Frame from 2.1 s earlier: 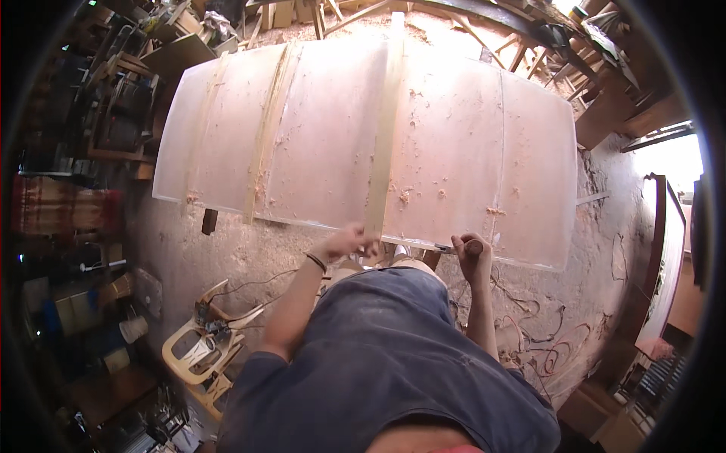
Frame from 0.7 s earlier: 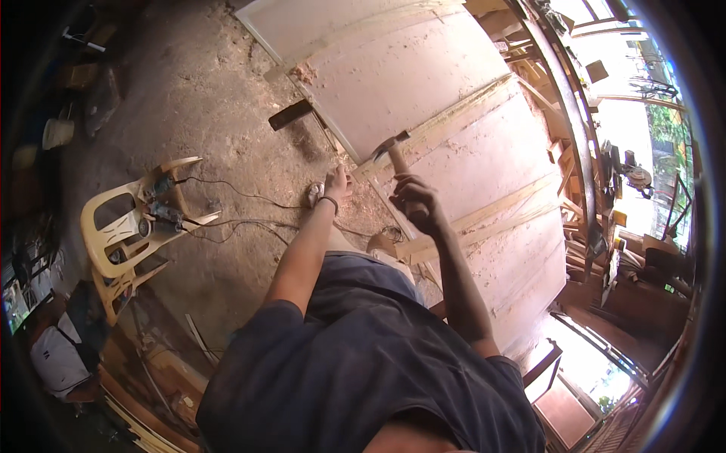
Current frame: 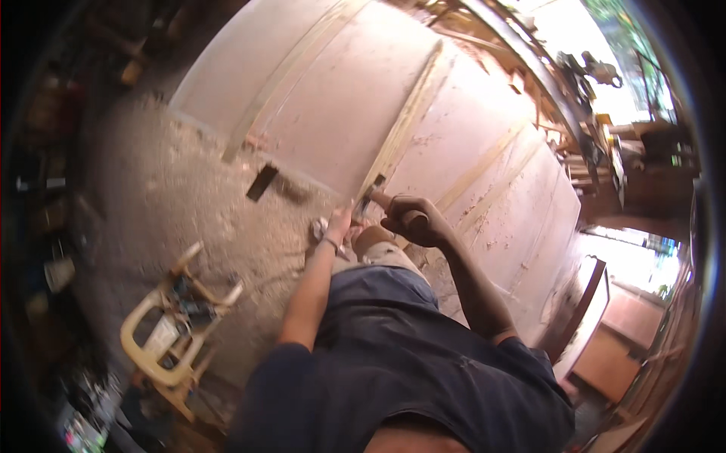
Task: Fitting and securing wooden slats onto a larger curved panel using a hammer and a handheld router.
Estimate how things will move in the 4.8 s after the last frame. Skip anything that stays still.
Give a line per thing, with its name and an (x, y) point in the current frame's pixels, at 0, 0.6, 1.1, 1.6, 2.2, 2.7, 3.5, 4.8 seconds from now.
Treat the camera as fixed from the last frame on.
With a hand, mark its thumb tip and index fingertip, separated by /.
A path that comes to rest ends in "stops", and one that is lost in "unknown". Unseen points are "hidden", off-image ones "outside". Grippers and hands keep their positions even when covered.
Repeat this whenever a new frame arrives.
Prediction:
claw hammer with wooden handle: (383, 200) (491, 239) (523, 212) (276, 106) (198, 121) (192, 93) (319, 102) (378, 169)
long pale wooden slat: (403, 122) (504, 132) (478, 174) stops
long pale wooden slat: (284, 70) (284, 70) (284, 70) (298, 70) (319, 74) (325, 68) outside (483, 185)
left hand: (351, 201)/(357, 208) (494, 192)/(498, 216) (421, 235)/(401, 234) (252, 158)/(247, 154) (254, 152)/(262, 159) (264, 145)/(271, 154) (224, 49)/(232, 49) (341, 172)/(334, 144)
right hand: (386, 216)/(396, 215) (493, 224)/(491, 233) (530, 201)/(522, 210) (296, 145)/(296, 139) (224, 176)/(221, 167) (215, 137)/(217, 131) (336, 115)/(342, 130) (374, 206)/(389, 198)

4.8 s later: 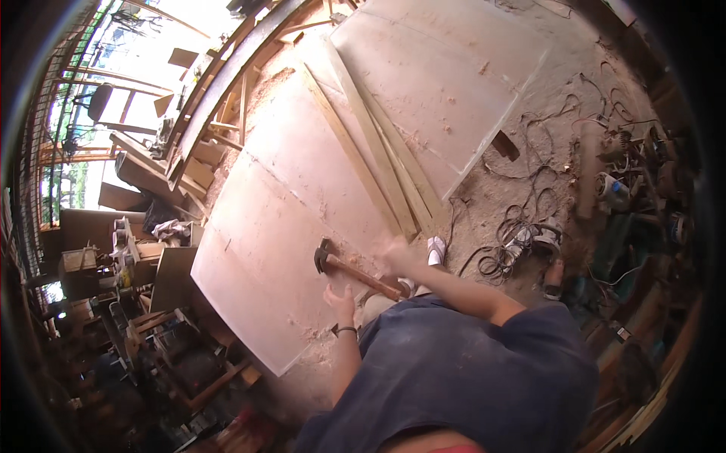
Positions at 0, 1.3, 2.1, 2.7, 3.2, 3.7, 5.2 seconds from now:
long pale wooden slat: (361, 153) (487, 121) outside outside hidden outside hidden
long pale wooden slat: (372, 134) (482, 118) outside outside hidden outside hidden
stack of pale wooden slats: (397, 153) (480, 123) (560, 2) outside hidden outside hidden
left hand: (347, 284)/(324, 283) (444, 125)/(459, 122) outside/(552, 6) outside outside outside outside
right hand: (380, 263)/(376, 246) (557, 208)/(547, 186) (617, 60)/(609, 49) outside unknown

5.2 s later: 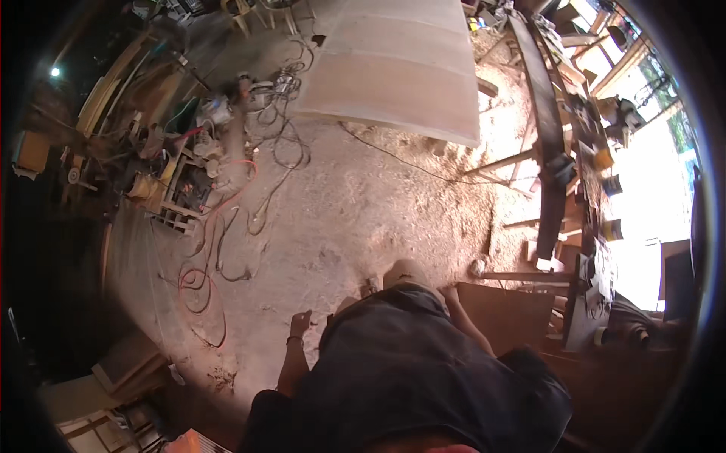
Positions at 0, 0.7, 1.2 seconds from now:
left hand: (309, 308)/(310, 317) (253, 266)/(254, 269) (217, 121)/(216, 126)
right hand: (436, 286)/(438, 286) (308, 126)/(314, 121) (331, 122)/(349, 124)

